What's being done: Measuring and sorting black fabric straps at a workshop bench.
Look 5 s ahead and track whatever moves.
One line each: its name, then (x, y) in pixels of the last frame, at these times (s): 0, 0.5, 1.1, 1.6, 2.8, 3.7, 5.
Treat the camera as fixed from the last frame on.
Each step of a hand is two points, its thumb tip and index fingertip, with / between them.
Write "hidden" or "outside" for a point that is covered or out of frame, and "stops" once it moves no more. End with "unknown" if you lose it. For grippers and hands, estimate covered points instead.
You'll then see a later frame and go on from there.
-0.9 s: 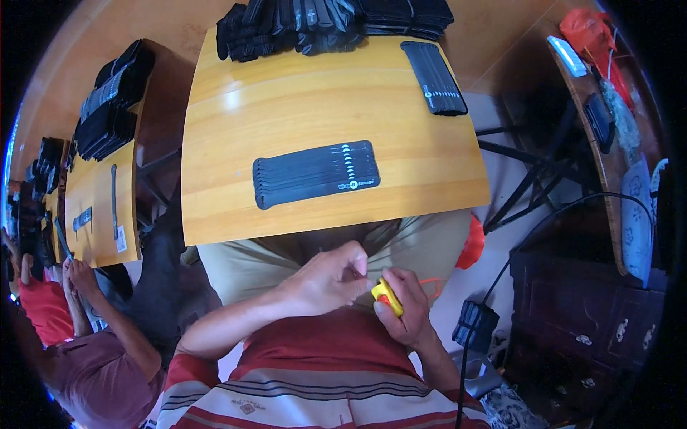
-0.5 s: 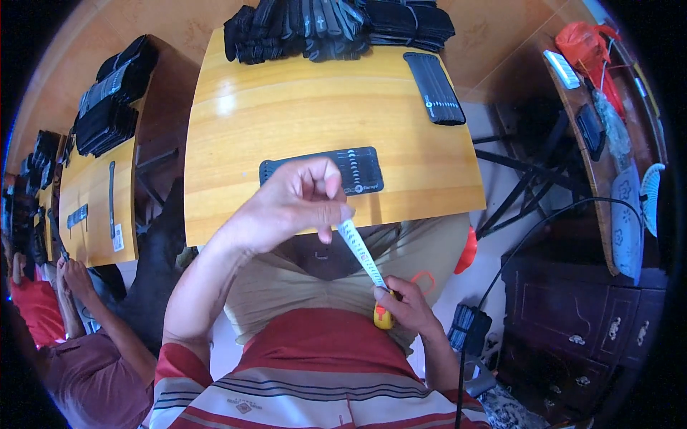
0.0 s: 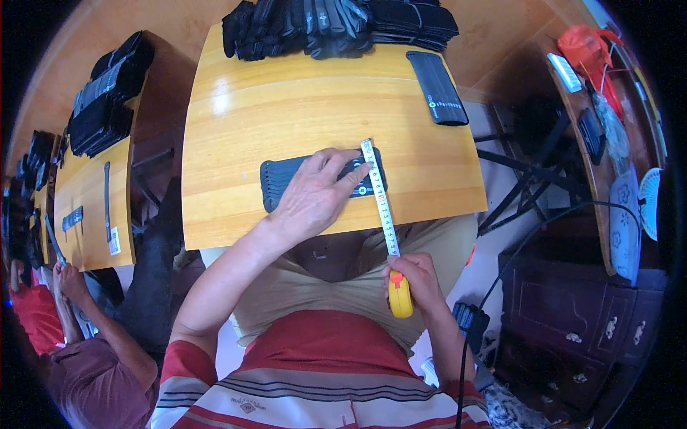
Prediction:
yellow tape measure: (399, 294) (394, 295) (392, 295) (392, 295) (437, 259) (460, 248) (460, 248)
sheet of black fabric straps: (323, 178) (323, 178) (323, 178) (323, 178) (323, 178) (322, 175) (347, 87)
left hand: (346, 190)/(365, 164) (351, 191)/(365, 171) (352, 191)/(366, 172) (350, 190)/(366, 173) (334, 186)/(344, 168) (264, 187)/(262, 183) (277, 162)/(276, 155)
right hand: (392, 258)/(384, 274) (390, 264)/(383, 278) (389, 263)/(382, 276) (388, 262)/(381, 276) (447, 257)/(441, 256) (365, 245)/(371, 236) (361, 80)/(374, 99)

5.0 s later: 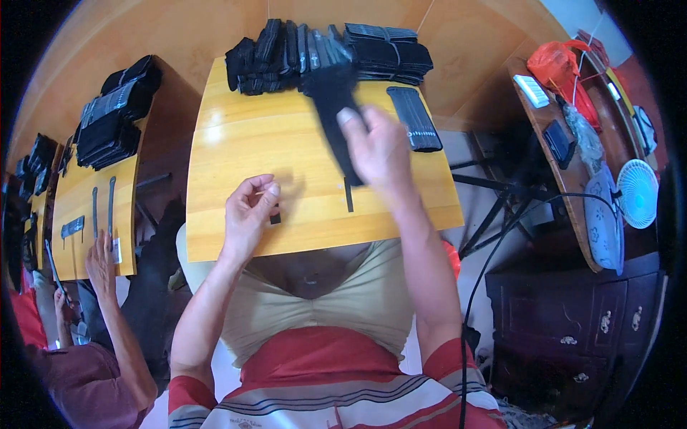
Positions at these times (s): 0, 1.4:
sheet of black fabric straps: (338, 120) (339, 198)
left hand: (277, 184)/(276, 179) (307, 184)/(323, 189)
right hand: (350, 114)/(361, 130) (335, 219)/(359, 180)

